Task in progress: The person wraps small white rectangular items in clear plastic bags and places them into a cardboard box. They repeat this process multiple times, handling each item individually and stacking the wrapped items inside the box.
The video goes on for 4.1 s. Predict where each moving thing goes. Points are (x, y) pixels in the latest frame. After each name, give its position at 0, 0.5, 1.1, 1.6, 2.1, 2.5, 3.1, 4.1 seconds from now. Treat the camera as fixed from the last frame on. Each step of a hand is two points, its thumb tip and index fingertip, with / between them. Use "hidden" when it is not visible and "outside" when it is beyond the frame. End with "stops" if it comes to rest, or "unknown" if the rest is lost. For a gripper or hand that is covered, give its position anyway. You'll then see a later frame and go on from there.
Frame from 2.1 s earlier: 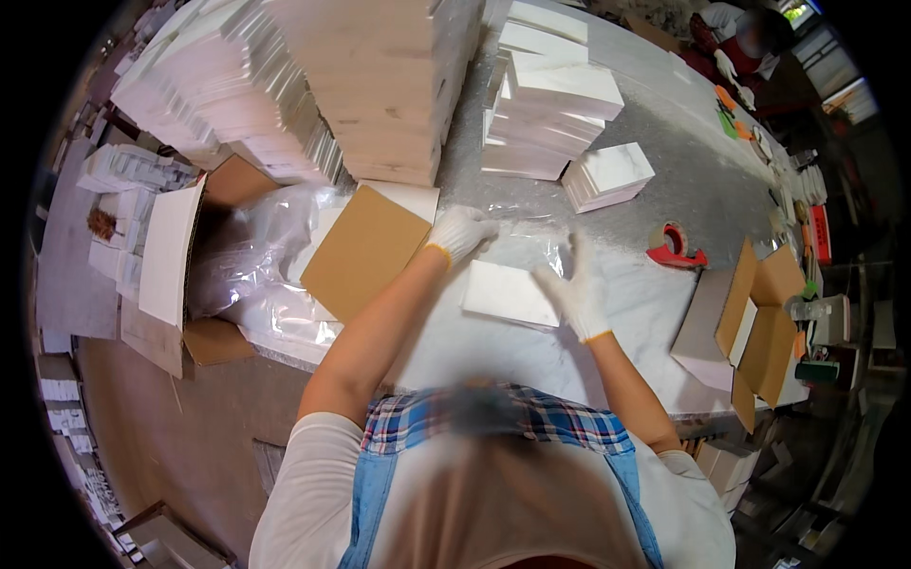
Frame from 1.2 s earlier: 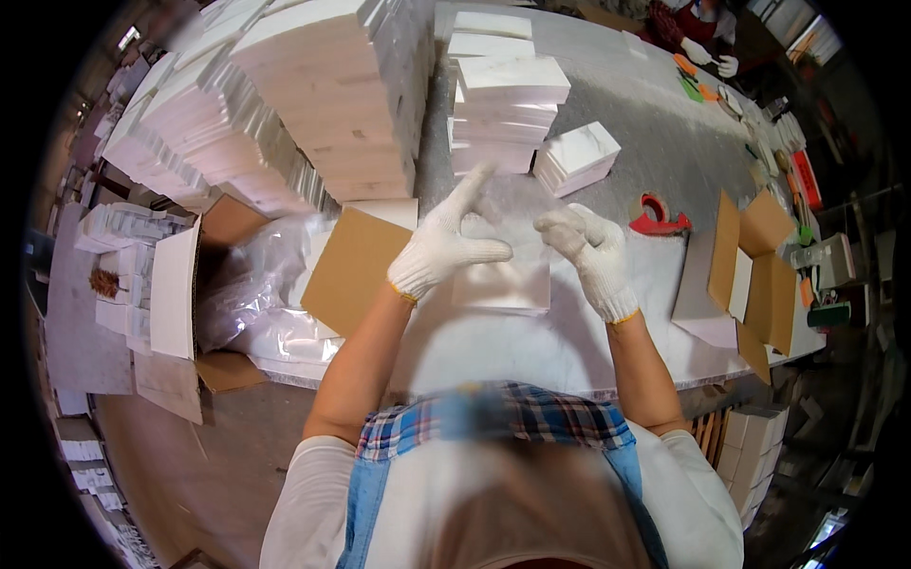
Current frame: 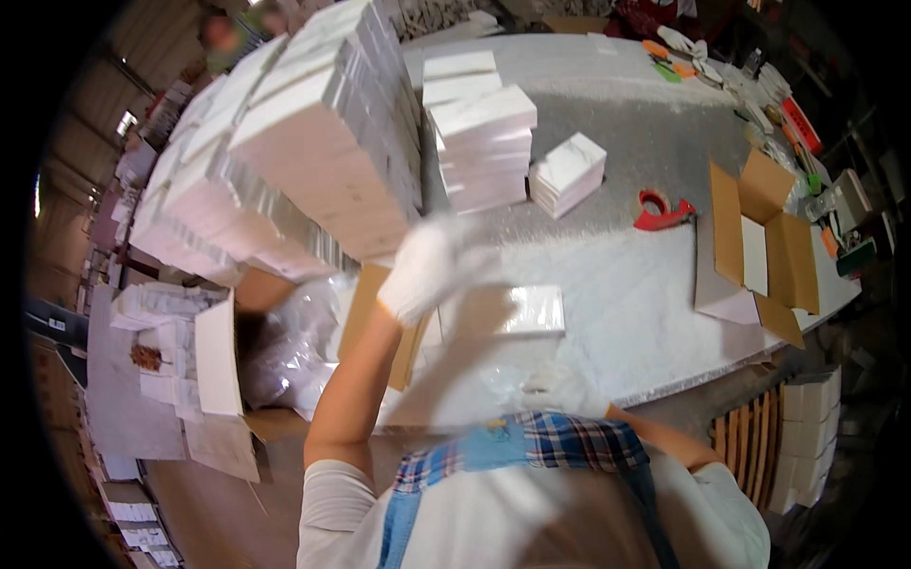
white marble tile: (483, 111) (492, 108) (504, 120) (524, 307) (524, 309) (496, 309) (515, 311) (515, 311)
clear plastic sheet: (515, 364) (509, 367) (510, 367) (506, 370) (513, 363) (522, 318) (507, 264) (500, 274)
left hand: (485, 256)/(483, 232) (479, 139)/(464, 106) (488, 155)/(473, 110) (499, 334)/(510, 276) (499, 334)/(508, 276) (454, 355)/(468, 282) (480, 274)/(482, 282) (473, 146)/(469, 105)
right hand: (536, 404)/(519, 404) (532, 402)/(518, 398) (532, 399)/(519, 394) (532, 406)/(521, 400) (530, 404)/(521, 396) (545, 337)/(537, 323) (522, 244)/(520, 245) (519, 263)/(519, 261)

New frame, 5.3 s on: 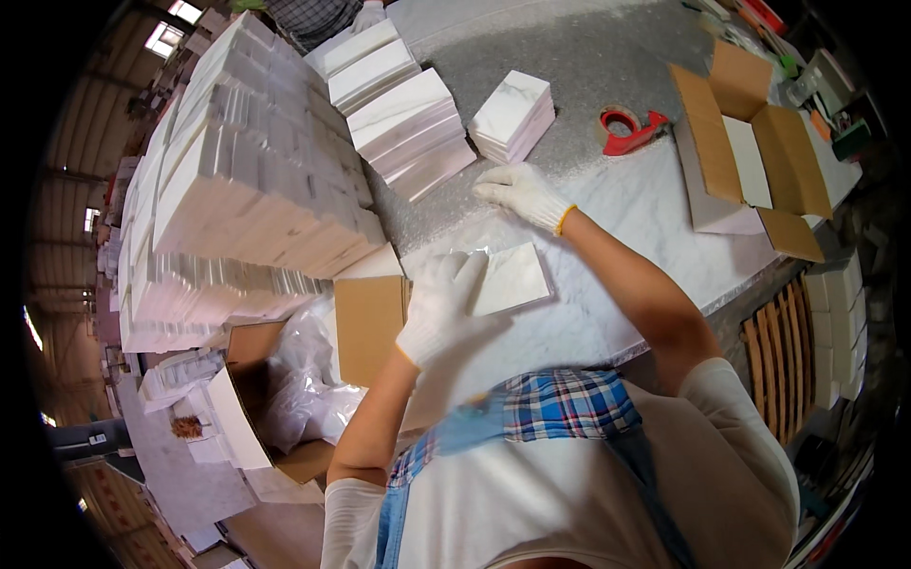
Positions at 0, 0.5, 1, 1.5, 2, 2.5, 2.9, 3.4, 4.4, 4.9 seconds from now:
stack of white marble tiles: (507, 287) (507, 287) (507, 287) (507, 287) (490, 288) (494, 304) (506, 324) (518, 341) (558, 340) (786, 145)
white marble tile: (503, 280) (480, 292) (480, 292) (480, 292) hidden hidden hidden hidden hidden hidden
clear plastic sheet: (477, 228) (476, 273) (480, 285) (495, 282) (491, 288) (493, 298) (509, 317) (522, 326) (541, 332) (777, 185)
left hand: (497, 318)/(482, 258) (463, 285)/(457, 245) (444, 318)/(439, 301) (496, 321)/(483, 260) (471, 286)/(438, 259) (478, 323)/(450, 284) (503, 359)/(457, 312) (519, 365)/(462, 309) (532, 395)/(463, 292) (762, 178)/(728, 76)
right hand: (479, 193)/(481, 193) (513, 294)/(507, 285) (523, 319)/(513, 308) (523, 309)/(515, 286) (515, 294)/(523, 242) (530, 327)/(537, 254) (549, 356)/(550, 266) (548, 371)/(558, 272) (598, 363)/(567, 264) (805, 199)/(792, 110)

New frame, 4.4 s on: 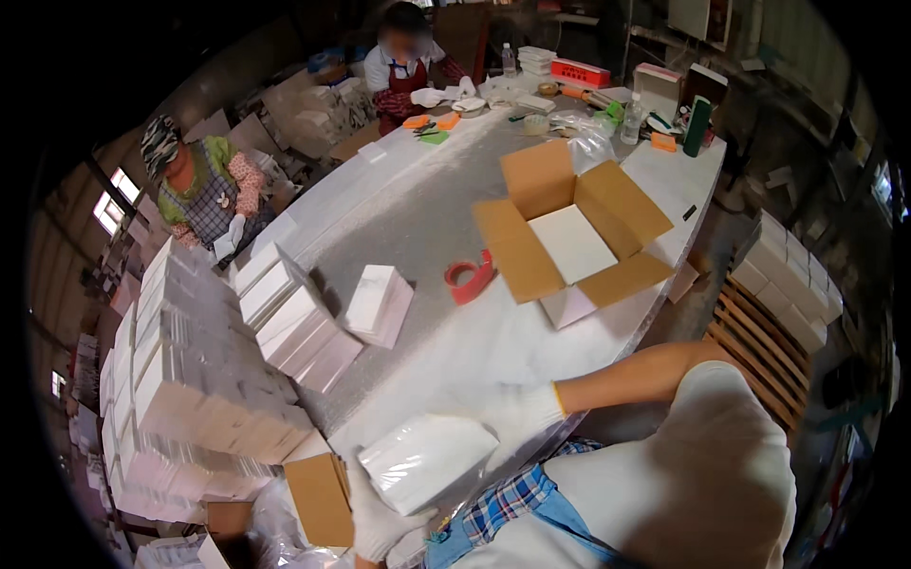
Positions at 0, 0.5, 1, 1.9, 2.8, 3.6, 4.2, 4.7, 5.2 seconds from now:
stack of white marble tiles: (426, 459) (580, 201) (563, 193) (562, 208) stops
clear plastic sheet: (426, 459) (587, 246) (579, 239) (576, 249) (576, 240) hidden hidden hidden hidden
left hand: (440, 509)/(359, 445) (563, 254)/(508, 187) (549, 240)/(507, 188) (534, 244)/(529, 205) (570, 268)/(566, 268) (521, 264)/(516, 256) (358, 430)/(343, 430) (274, 501)/(268, 510) (281, 500)/(279, 502)
right hand: (489, 469)/(427, 403) (624, 236)/(582, 167) (603, 219)/(569, 171) (589, 244)/(569, 226) (605, 256)/(602, 254) (642, 250)/(619, 235) (526, 382)/(500, 380) (437, 476)/(424, 462) (421, 477)/(413, 462)

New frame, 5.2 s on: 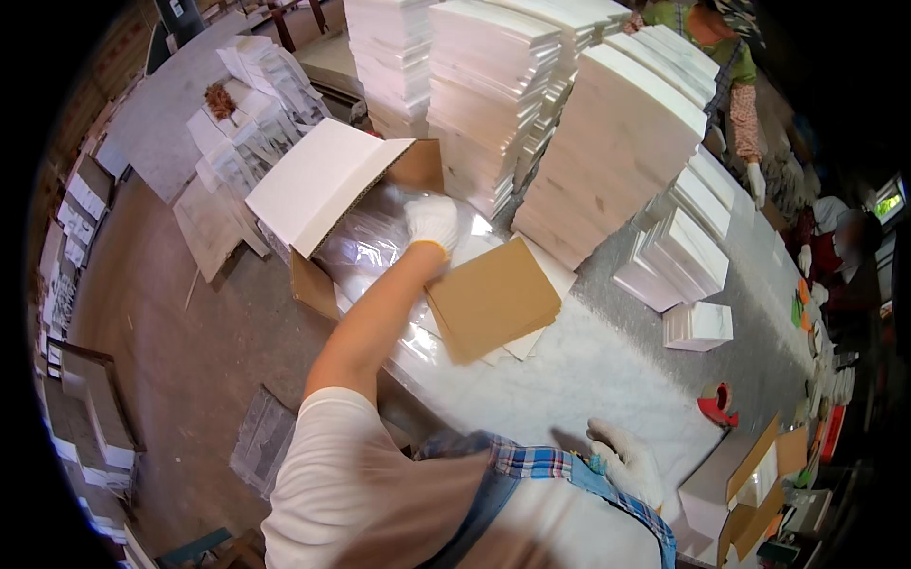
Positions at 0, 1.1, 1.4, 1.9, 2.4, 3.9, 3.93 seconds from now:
clear plastic sheet: (399, 228) (444, 213) (460, 229) (481, 220) (478, 219) (526, 218) (524, 217)
left hand: (450, 222)/(444, 218) (437, 209)/(434, 210) (428, 214)/(423, 212) (496, 238)/(480, 222) (452, 202)/(451, 202) (507, 229)/(497, 231) (510, 233)/(500, 233)
right hand: (595, 447)/(596, 425) (467, 227)/(483, 182) (491, 215)/(493, 213) (502, 214)/(490, 213) (517, 217)/(513, 220) (576, 234)/(562, 240) (577, 232)/(556, 244)

